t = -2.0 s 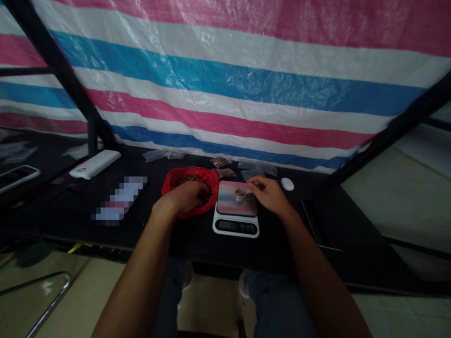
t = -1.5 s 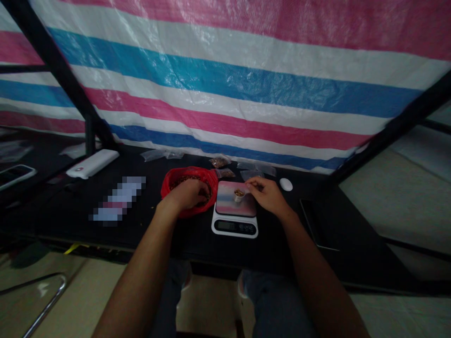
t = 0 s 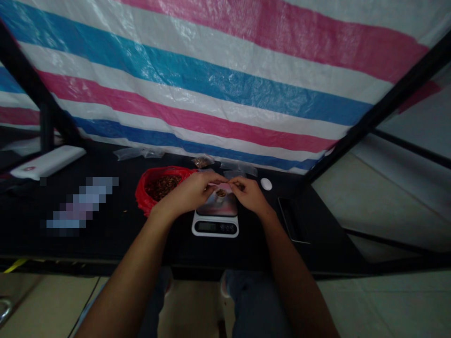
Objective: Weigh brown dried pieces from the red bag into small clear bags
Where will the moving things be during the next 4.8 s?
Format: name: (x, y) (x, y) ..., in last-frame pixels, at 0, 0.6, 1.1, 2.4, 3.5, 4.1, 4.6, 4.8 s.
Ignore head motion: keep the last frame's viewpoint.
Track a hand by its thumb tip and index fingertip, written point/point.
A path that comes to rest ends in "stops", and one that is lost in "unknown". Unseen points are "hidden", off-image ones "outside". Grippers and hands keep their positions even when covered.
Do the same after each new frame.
left hand: (215, 186)/(229, 182) (180, 203)/(187, 202) (176, 202)/(185, 201) (221, 191)/(228, 191) (226, 192)/(231, 188) (227, 189)/(232, 187) (219, 185)/(226, 185) (215, 184)/(223, 184)

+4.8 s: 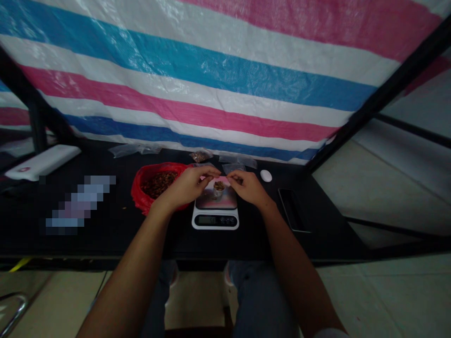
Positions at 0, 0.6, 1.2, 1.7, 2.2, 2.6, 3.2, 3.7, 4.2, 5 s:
left hand: (213, 177)/(222, 177) (205, 196)/(209, 194) (206, 201)/(218, 204) (210, 202)/(215, 206) (220, 182)/(223, 185) (223, 181)/(225, 186) (215, 175)/(225, 176) (203, 177)/(208, 174) (187, 182)/(197, 175) (219, 178)/(221, 181)

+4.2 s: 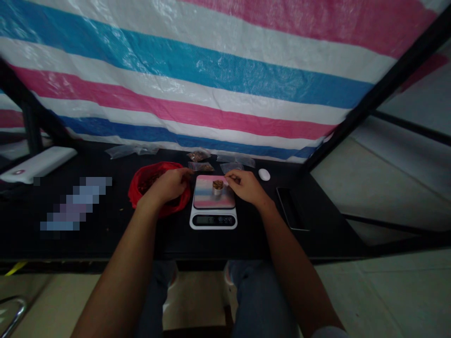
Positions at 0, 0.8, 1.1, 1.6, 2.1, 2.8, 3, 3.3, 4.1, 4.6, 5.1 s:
small clear plastic cup: (218, 188) (218, 188) (218, 188) (218, 188) (218, 188) (217, 188) (219, 188) (218, 184) (220, 181) (217, 176) (219, 177)
small clear zip bag: (203, 167) (203, 167) (203, 167) (203, 167) (197, 166) (197, 178) (199, 182) (201, 183) (204, 183) (209, 180) (211, 183)
left hand: (184, 182)/(195, 175) (216, 178)/(219, 181) (220, 181)/(222, 187) (196, 171)/(195, 155) (197, 164)/(195, 156) (203, 182)/(203, 165) (204, 187)/(204, 166) (206, 189)/(207, 169) (213, 190)/(212, 171) (217, 184)/(216, 162) (222, 188)/(221, 163)
right hand: (228, 179)/(223, 181) (227, 180)/(222, 181) (227, 180)/(223, 182) (227, 179)/(223, 181) (227, 179)/(222, 180) (220, 195)/(217, 182) (219, 192)/(216, 183) (219, 188)/(218, 180) (217, 187)/(212, 175) (216, 179)/(216, 169) (217, 179)/(220, 171)

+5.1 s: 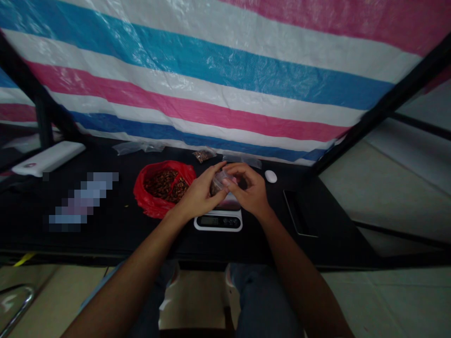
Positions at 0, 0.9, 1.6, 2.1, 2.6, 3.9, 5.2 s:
small clear plastic cup: (227, 177) (229, 174) hidden hidden hidden hidden (221, 193)
small clear zip bag: (219, 183) hidden (214, 177) (217, 185) (216, 182) (217, 186) (201, 164)
right hand: (225, 180)/(228, 171) (226, 180)/(228, 167) (226, 178)/(228, 179) (230, 176)/(231, 178) (230, 175)/(231, 178) (228, 177)/(228, 181) (232, 171)/(229, 177)

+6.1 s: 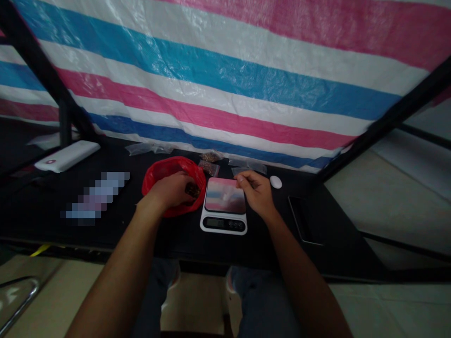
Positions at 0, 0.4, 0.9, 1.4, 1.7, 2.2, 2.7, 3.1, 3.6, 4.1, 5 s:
left hand: (191, 198)/(198, 188) (186, 187)/(192, 186) (186, 184)/(194, 185) (222, 181)/(227, 176) (232, 189)/(238, 189) (229, 189)/(238, 184) (229, 189)/(237, 187) (231, 189)/(239, 187) (234, 190)/(240, 187) (236, 190)/(241, 186) (223, 181)/(227, 183)

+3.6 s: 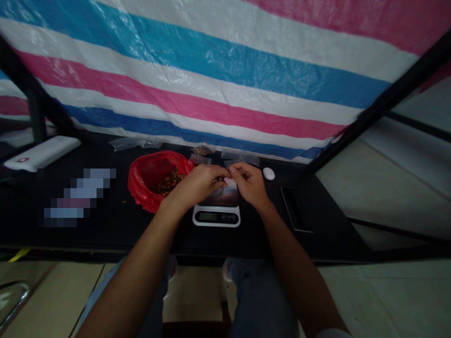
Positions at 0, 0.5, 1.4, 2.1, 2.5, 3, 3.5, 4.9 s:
left hand: (226, 182)/(232, 180) (227, 183)/(233, 178) (214, 174)/(219, 176) (183, 195)/(195, 182) (183, 193)/(193, 189) (185, 189)/(192, 189) (184, 183)/(189, 182) (202, 176)/(208, 177)

